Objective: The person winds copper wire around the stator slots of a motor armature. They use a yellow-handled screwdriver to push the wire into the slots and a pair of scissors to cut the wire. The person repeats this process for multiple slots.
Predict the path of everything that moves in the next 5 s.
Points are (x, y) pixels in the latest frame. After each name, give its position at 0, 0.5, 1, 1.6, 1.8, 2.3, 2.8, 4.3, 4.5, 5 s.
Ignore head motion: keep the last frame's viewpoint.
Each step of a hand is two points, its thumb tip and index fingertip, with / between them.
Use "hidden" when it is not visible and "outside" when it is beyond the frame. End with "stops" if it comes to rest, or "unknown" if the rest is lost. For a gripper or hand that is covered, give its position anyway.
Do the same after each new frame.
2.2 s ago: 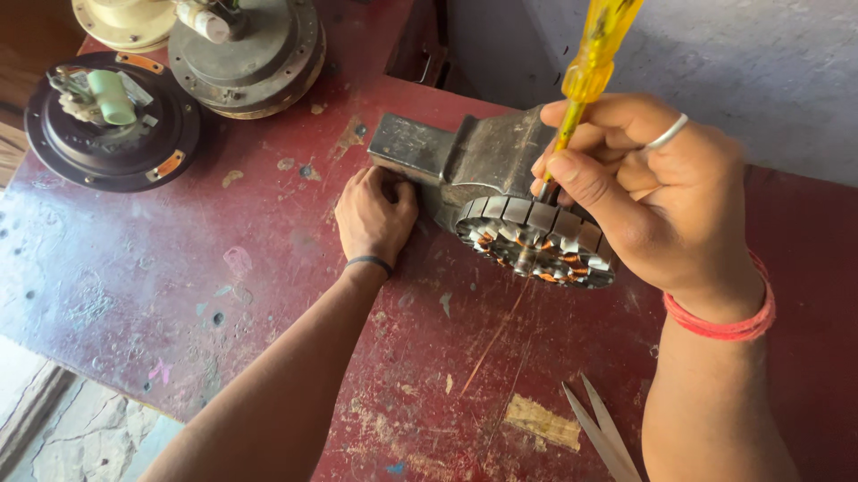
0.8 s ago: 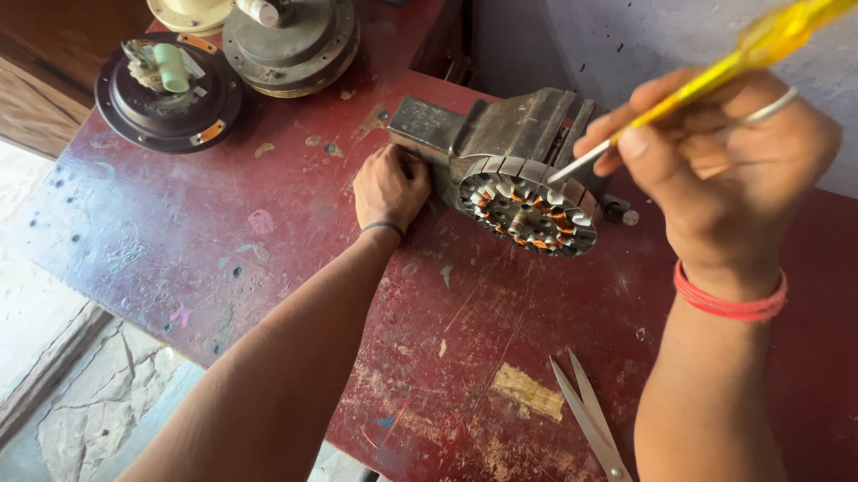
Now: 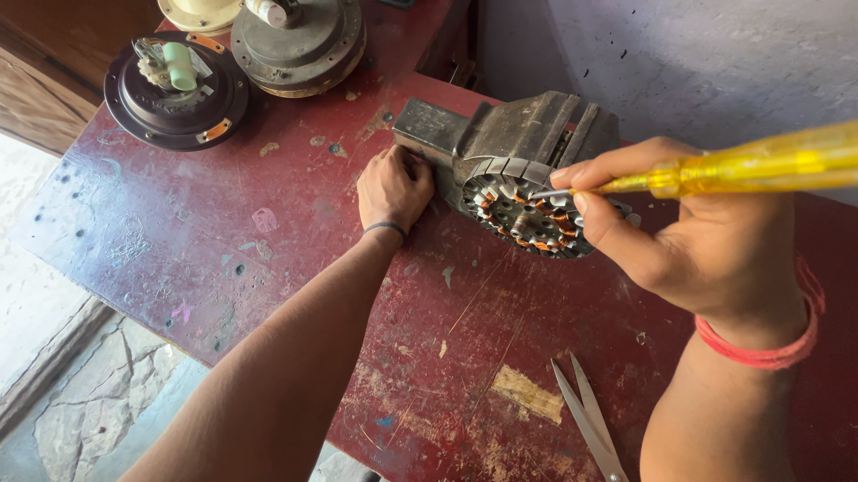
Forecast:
yellow-handled screwdriver: (697, 175) (696, 191) (669, 171) (696, 171) (691, 176) (690, 194) (685, 190) (716, 153) (722, 153) (707, 149)
left hand: (420, 161)/(413, 165) (419, 164)/(412, 169) (418, 163)/(410, 168) (417, 166)/(409, 172) (418, 164)/(410, 170) (417, 165)/(409, 171) (417, 164)/(410, 170) (415, 165)/(407, 169) (405, 169)/(376, 118) (413, 180)/(386, 123)
right hand: (585, 194)/(589, 182) (582, 197)/(582, 194) (559, 191)/(555, 176) (583, 191)/(579, 176) (584, 194)/(579, 182) (581, 199)/(576, 193) (576, 201)/(568, 194) (587, 181)/(589, 176) (598, 179)/(599, 168) (587, 176)/(594, 157)

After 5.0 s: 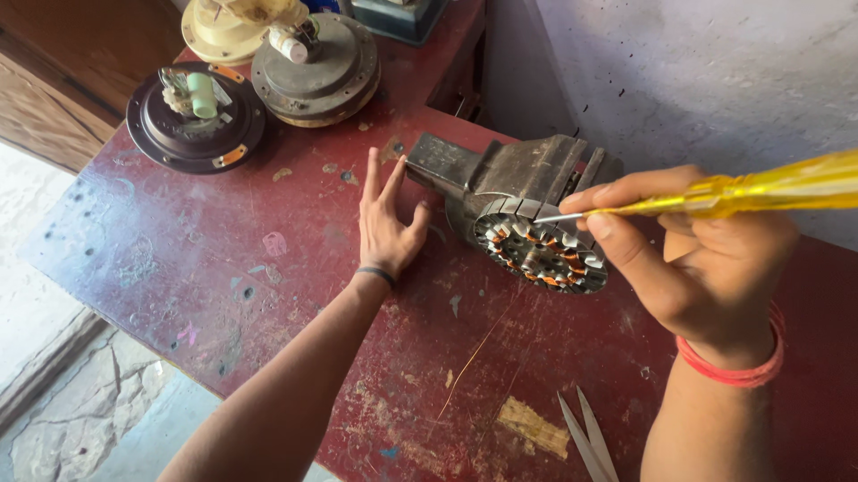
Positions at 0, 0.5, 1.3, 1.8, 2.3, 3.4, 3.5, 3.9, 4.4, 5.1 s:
yellow-handled screwdriver: (717, 197) (667, 190) (666, 183) (670, 181) (692, 184) (602, 386) (588, 397) (526, 382) (526, 376) (509, 370)
left hand: (424, 203)/(400, 148) (428, 206)/(401, 150) (424, 204)/(400, 151) (422, 206)/(400, 151) (423, 214)/(395, 144) (433, 218)/(439, 165) (434, 218)/(439, 163) (438, 215)/(444, 160) (437, 216)/(444, 161) (443, 205)/(450, 156)
right hand: (603, 214)/(610, 197) (564, 218)/(558, 210) (560, 215)/(561, 206) (564, 214)/(563, 208) (579, 215)/(575, 208) (555, 311)/(556, 295) (545, 315)/(543, 297) (516, 306)/(516, 292) (520, 292)/(517, 286) (518, 297)/(517, 297)

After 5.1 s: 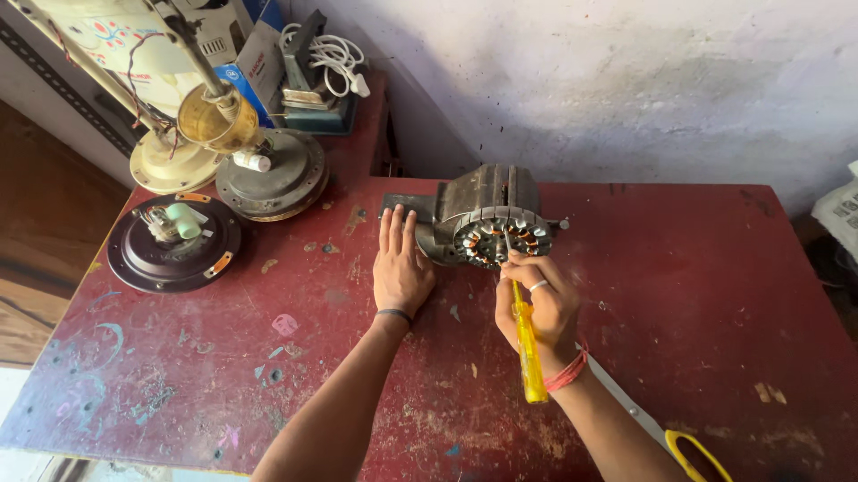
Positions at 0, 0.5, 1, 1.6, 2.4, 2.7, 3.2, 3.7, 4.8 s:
yellow-handled screwdriver: (523, 321) (526, 329) (553, 338) (534, 331) (559, 322) (553, 320) (535, 316) (526, 310) (598, 214)
left hand: (416, 249)/(410, 212) (414, 252)/(408, 214) (414, 257)/(407, 214) (414, 257)/(409, 215) (413, 256)/(408, 213) (414, 259)/(409, 215) (414, 257)/(409, 214) (414, 257)/(410, 214) (498, 232)/(503, 198)
right hand: (506, 275)/(508, 272) (505, 277)/(506, 276) (518, 287)/(519, 286) (503, 280)/(501, 281) (520, 275)/(521, 274) (519, 272)/(520, 269) (509, 272)/(508, 266) (504, 263)/(506, 260) (535, 227)/(534, 227)

